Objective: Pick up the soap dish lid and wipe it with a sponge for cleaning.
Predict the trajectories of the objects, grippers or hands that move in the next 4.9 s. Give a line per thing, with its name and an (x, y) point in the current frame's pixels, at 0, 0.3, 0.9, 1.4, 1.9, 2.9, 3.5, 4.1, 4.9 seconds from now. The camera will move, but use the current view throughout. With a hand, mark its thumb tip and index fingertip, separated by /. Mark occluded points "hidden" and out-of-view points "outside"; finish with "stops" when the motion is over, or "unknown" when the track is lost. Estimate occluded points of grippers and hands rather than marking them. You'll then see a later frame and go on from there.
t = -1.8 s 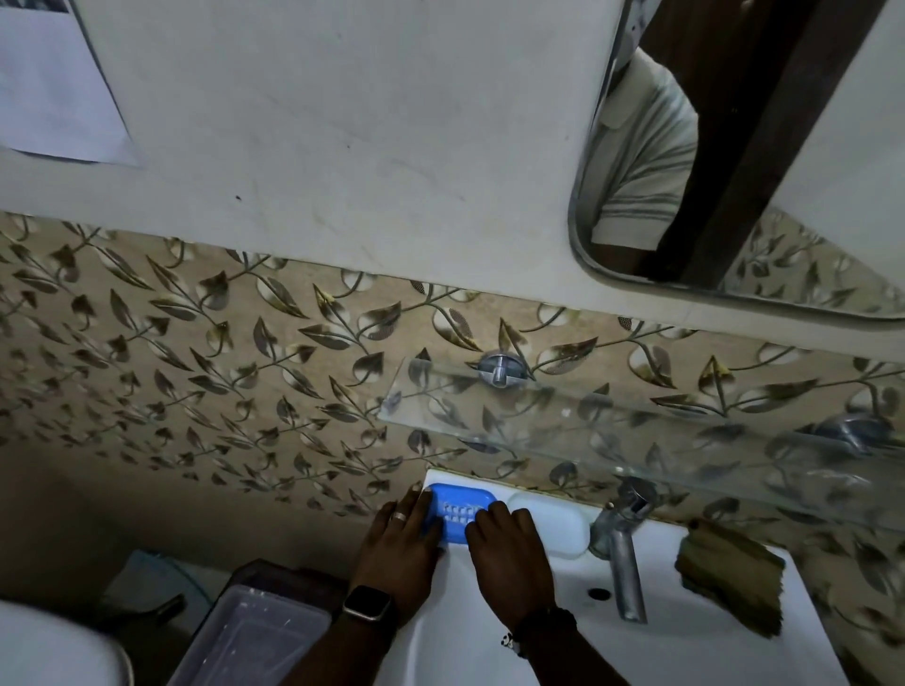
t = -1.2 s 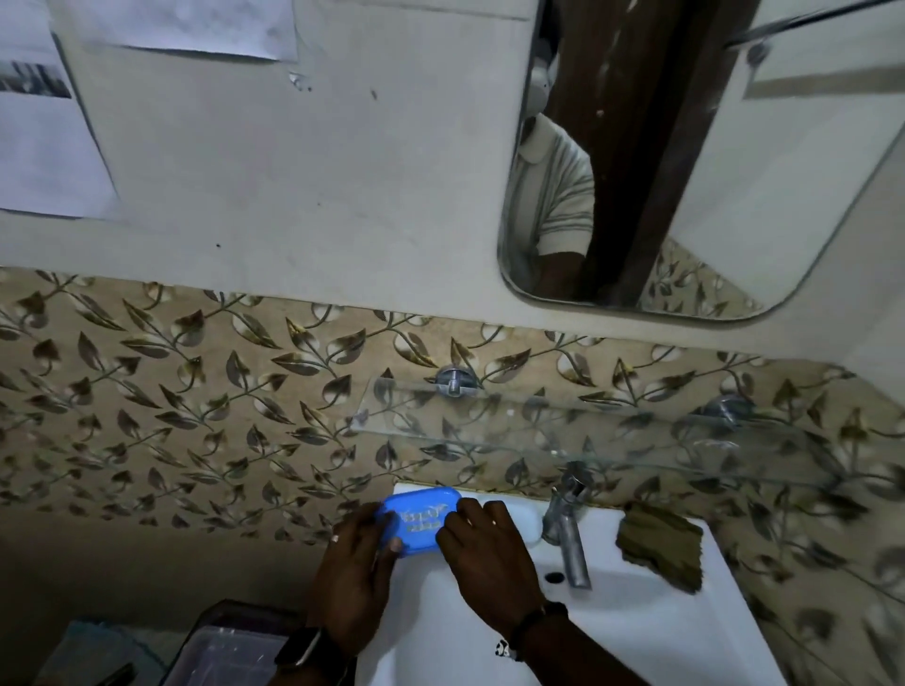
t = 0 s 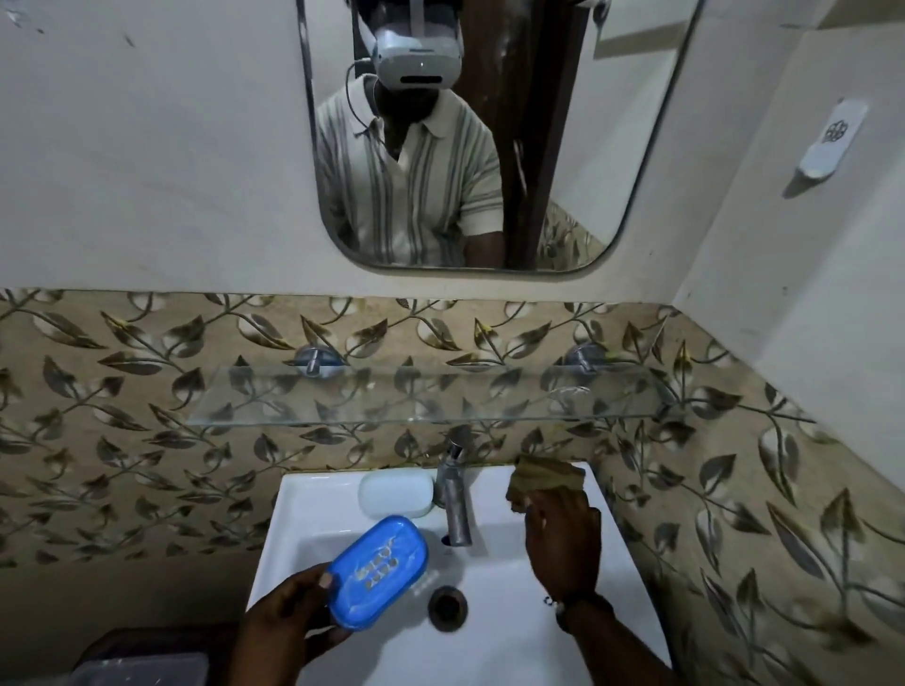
blue slotted soap dish piece: (378, 571) (399, 587) (407, 566) (438, 533) (412, 606) (404, 587) (418, 519) (417, 525) (405, 572)
olive green scouring sponge: (544, 481) (540, 482) (546, 481) (392, 550) (434, 543) (417, 525) (408, 531) (398, 537) (415, 506)
left hand: (337, 579)/(342, 573) (361, 604)/(367, 590) (362, 574)/(369, 565) (399, 574)/(403, 542) (381, 569)/(396, 560) (387, 548)/(398, 540) (369, 536)/(377, 526) (366, 538)/(374, 528) (378, 547)/(381, 533)
right hand: (540, 506)/(536, 508) (538, 519)/(537, 501) (561, 482)/(554, 486) (410, 605)/(387, 587) (447, 603)/(422, 567) (424, 570)/(407, 560) (421, 599)/(382, 570) (404, 596)/(383, 563) (436, 524)/(412, 507)

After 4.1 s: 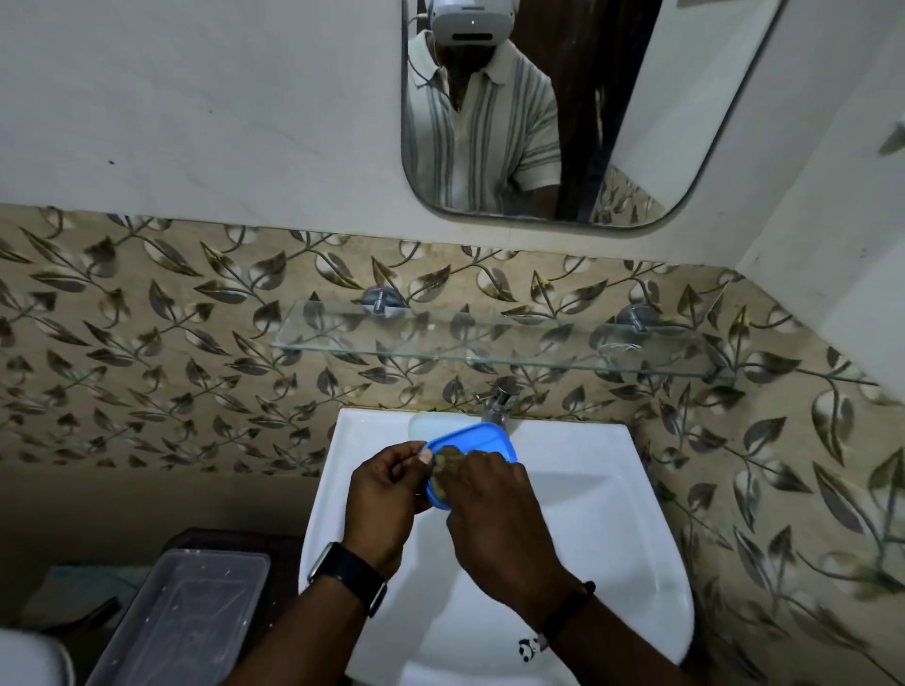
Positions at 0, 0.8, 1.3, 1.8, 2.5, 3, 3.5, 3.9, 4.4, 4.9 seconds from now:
blue slotted soap dish piece: (470, 453) (462, 484) (456, 432) (452, 508) (458, 450) (471, 440) (466, 465) (492, 444) (493, 433) (443, 463)
olive green scouring sponge: (448, 465) (465, 440) (493, 448) (463, 462) (499, 474) (508, 454) (496, 482) (449, 443) (448, 431) (448, 424)
left hand: (424, 457)/(432, 451) (440, 460)/(442, 450) (430, 462)/(420, 441) (435, 453)/(439, 460) (425, 461)/(424, 456) (450, 457)/(448, 462) (433, 451)/(450, 458) (451, 463)/(466, 456) (429, 442)/(452, 440) (430, 435)/(451, 437)
right hand: (459, 506)/(441, 478) (491, 448)/(471, 431) (499, 432)/(485, 436) (468, 461)/(452, 442) (511, 459)/(499, 469) (507, 449)/(515, 454) (515, 497)/(503, 489) (470, 471)/(448, 438) (449, 450)/(432, 432) (447, 434)/(432, 428)

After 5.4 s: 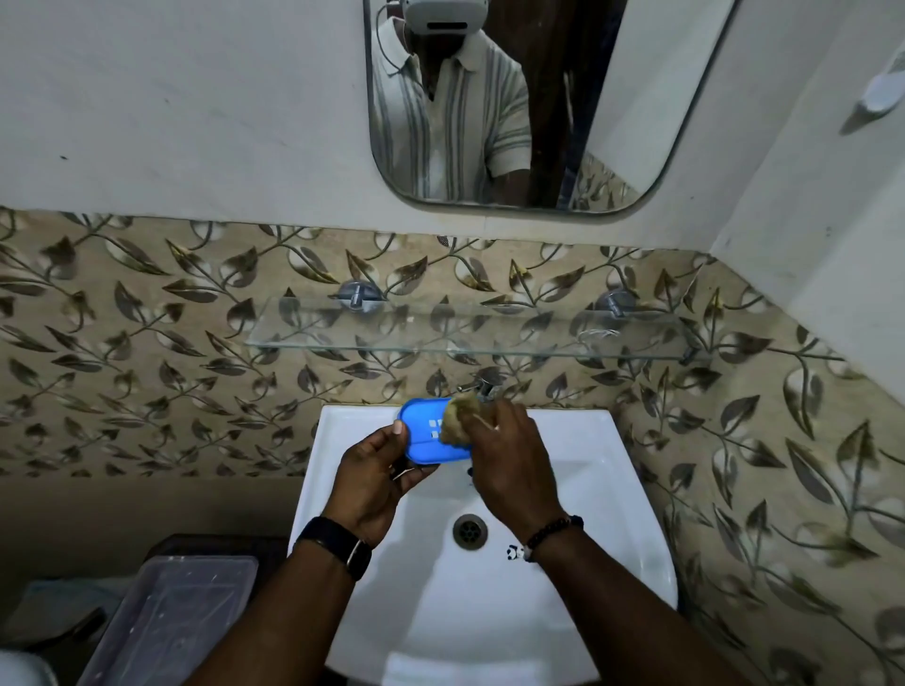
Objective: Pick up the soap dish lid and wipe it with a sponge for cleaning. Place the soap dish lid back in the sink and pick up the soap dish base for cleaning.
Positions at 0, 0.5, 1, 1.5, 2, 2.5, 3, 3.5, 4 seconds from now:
blue slotted soap dish piece: (434, 430) (434, 415) (450, 399) (403, 414) (392, 411) (409, 432) (405, 416) (369, 398) (354, 423)
olive green scouring sponge: (461, 419) (439, 472) (473, 447) (421, 474) (538, 455) (545, 431) (555, 436) stops
left hand: (402, 424)/(420, 422) (401, 424)/(418, 422) (432, 434)/(430, 412) (378, 430)/(390, 440) (367, 430)/(375, 433) (380, 447)/(392, 453) (373, 430)/(386, 433) (333, 398)/(340, 387) (323, 421)/(318, 423)
right hand: (479, 441)/(459, 410) (441, 452)/(427, 450) (456, 400)/(446, 409) (408, 424)/(399, 430) (549, 435)/(549, 443) (557, 423)/(557, 421) (505, 386)/(498, 392) (405, 408)/(404, 409) (380, 433)/(384, 429)

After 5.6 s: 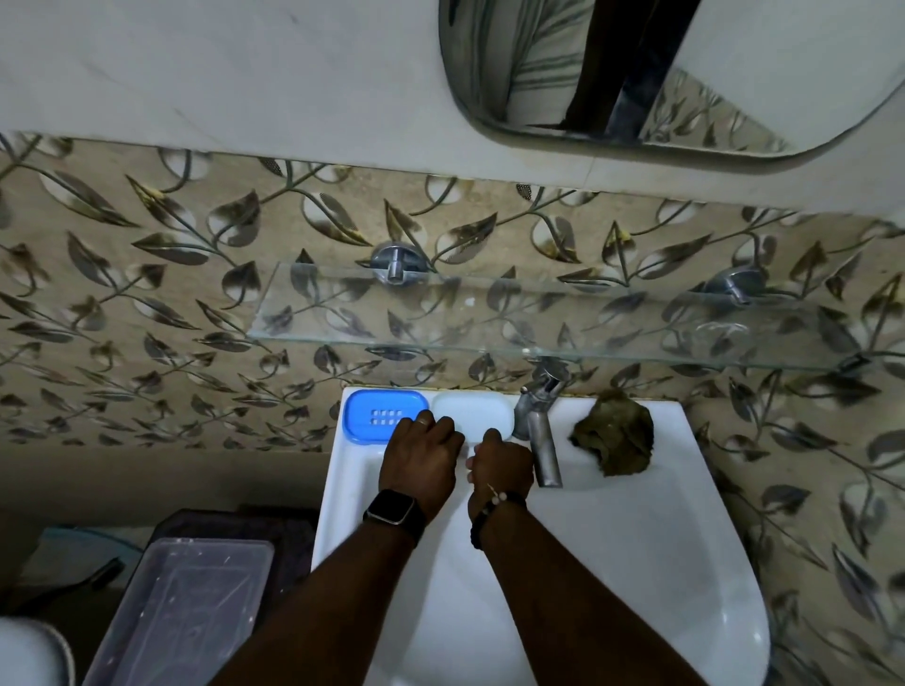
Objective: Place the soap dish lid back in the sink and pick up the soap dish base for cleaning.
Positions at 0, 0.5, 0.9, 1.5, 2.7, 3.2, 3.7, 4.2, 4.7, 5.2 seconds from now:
white soap dish piece: (471, 416) (455, 457) (475, 505) hidden (486, 525) (482, 555) (498, 552) hidden hidden hidden
olive green scouring sponge: (614, 433) (614, 433) (614, 433) (614, 433) (614, 433) (603, 421) (617, 419) (511, 532) (498, 525) (501, 516)
left hand: (437, 457)/(444, 463) (410, 533)/(424, 530) (421, 567)/(428, 576) (505, 534)/(507, 531) (463, 542)/(467, 545) (462, 565)/(461, 557) (474, 562)/(476, 555) (515, 545)/(531, 535) (492, 548)/(509, 545) (486, 537)/(501, 527)
right hand: (487, 435)/(478, 449) (476, 497)/(461, 517) (482, 559)/(477, 563) (521, 572)/(499, 573) (532, 577)/(529, 583) (612, 452)/(619, 433) (635, 441)/(633, 436) (553, 569)/(540, 562) (541, 580)/(516, 559) (534, 564)/(495, 525)

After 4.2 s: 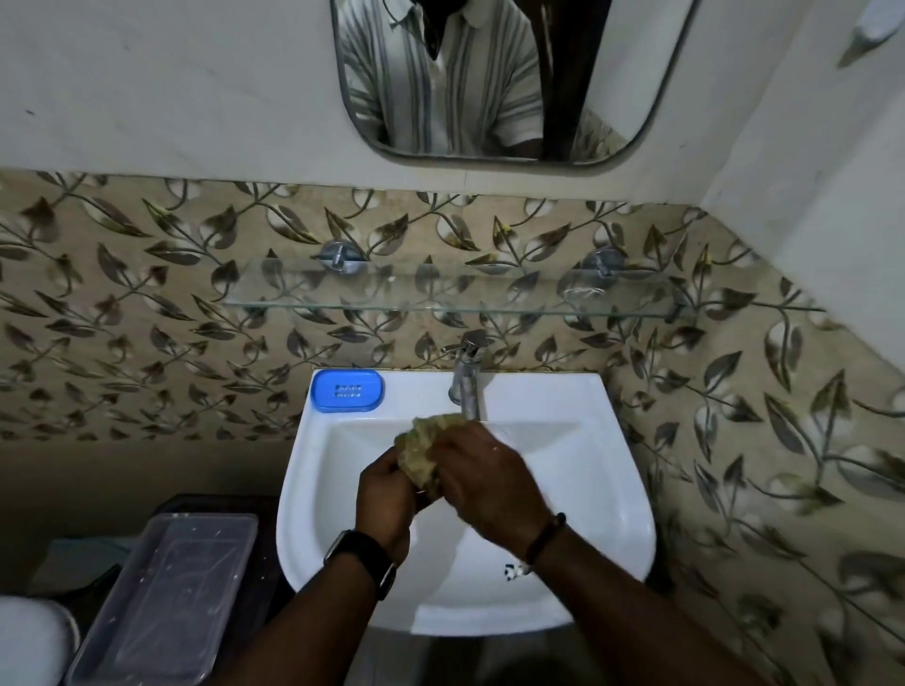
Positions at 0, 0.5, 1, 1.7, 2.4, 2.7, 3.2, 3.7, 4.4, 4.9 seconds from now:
white soap dish piece: hidden hidden hidden (415, 422) (401, 434) (411, 435) (432, 445) (414, 408) (429, 408) (424, 410)
olive green scouring sponge: (424, 447) (418, 447) (418, 439) (429, 429) (414, 427) (433, 424) (470, 392) (460, 383) (461, 399) (464, 367)
left hand: (426, 455)/(439, 447) (408, 456)/(422, 455) (404, 450)/(417, 444) (396, 427)/(404, 425) (383, 417)/(392, 418) (385, 406)/(397, 406) (405, 436)/(392, 455) (383, 400)/(385, 422) (391, 421)/(409, 432) (407, 392)/(420, 391)
right hand: (445, 460)/(435, 455) (441, 473)/(422, 459) (434, 460)/(405, 432) (442, 455)/(419, 439) (411, 471)/(411, 446) (421, 452)/(416, 413) (491, 391)/(492, 376) (473, 403)/(453, 380) (479, 373)/(483, 363) (462, 377)/(459, 360)

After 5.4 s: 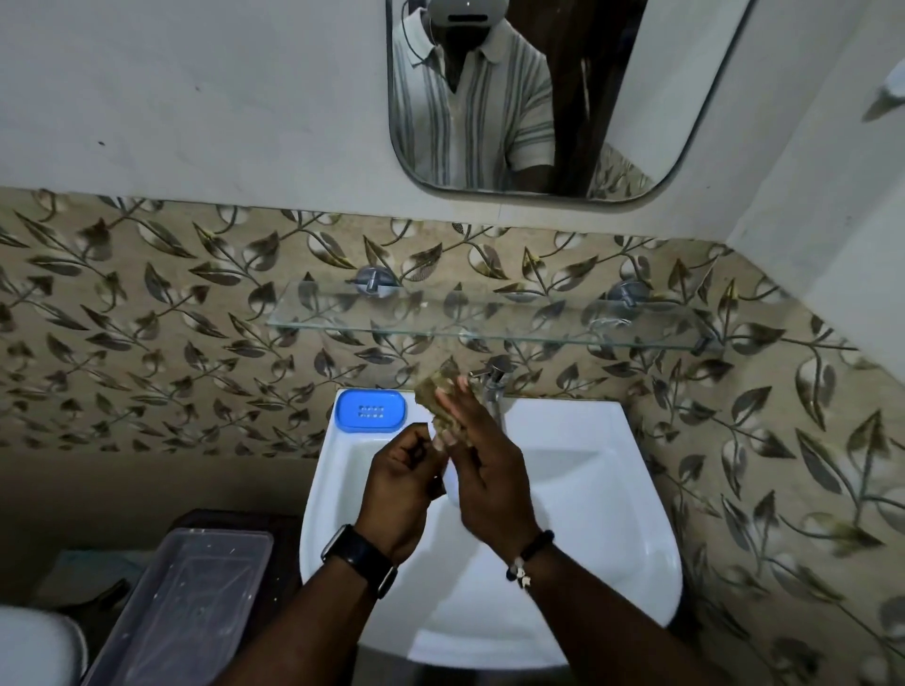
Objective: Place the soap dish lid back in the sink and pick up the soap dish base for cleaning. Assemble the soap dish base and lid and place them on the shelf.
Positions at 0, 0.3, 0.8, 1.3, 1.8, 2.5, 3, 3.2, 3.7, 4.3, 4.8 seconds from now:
white soap dish piece: (447, 470) (435, 427) (454, 435) (450, 439) (452, 463) (448, 460) (460, 471) (458, 471) (426, 456) (328, 480) (329, 470)
olive green scouring sponge: (440, 403) (474, 430) (481, 451) (488, 483) (510, 450) (536, 442) (577, 391) (569, 416) (585, 427) stops
left hand: (445, 439)/(457, 437) (418, 418)/(435, 409) (445, 428)/(459, 430) (441, 474)/(457, 473) (413, 429)/(430, 442) (410, 427)/(409, 472) (425, 434)/(435, 467) (425, 436)/(437, 465) (395, 423)/(406, 446) (300, 457)/(311, 467) (299, 444)/(310, 464)
right hand: (454, 430)/(442, 387) (470, 473)/(461, 429) (486, 422)/(472, 411) (496, 432)/(462, 438) (485, 456)/(487, 444) (550, 423)/(539, 412) (571, 407)/(579, 377) (549, 440)/(562, 408) (512, 380)/(509, 382) (380, 423)/(366, 405) (388, 415)/(376, 406)

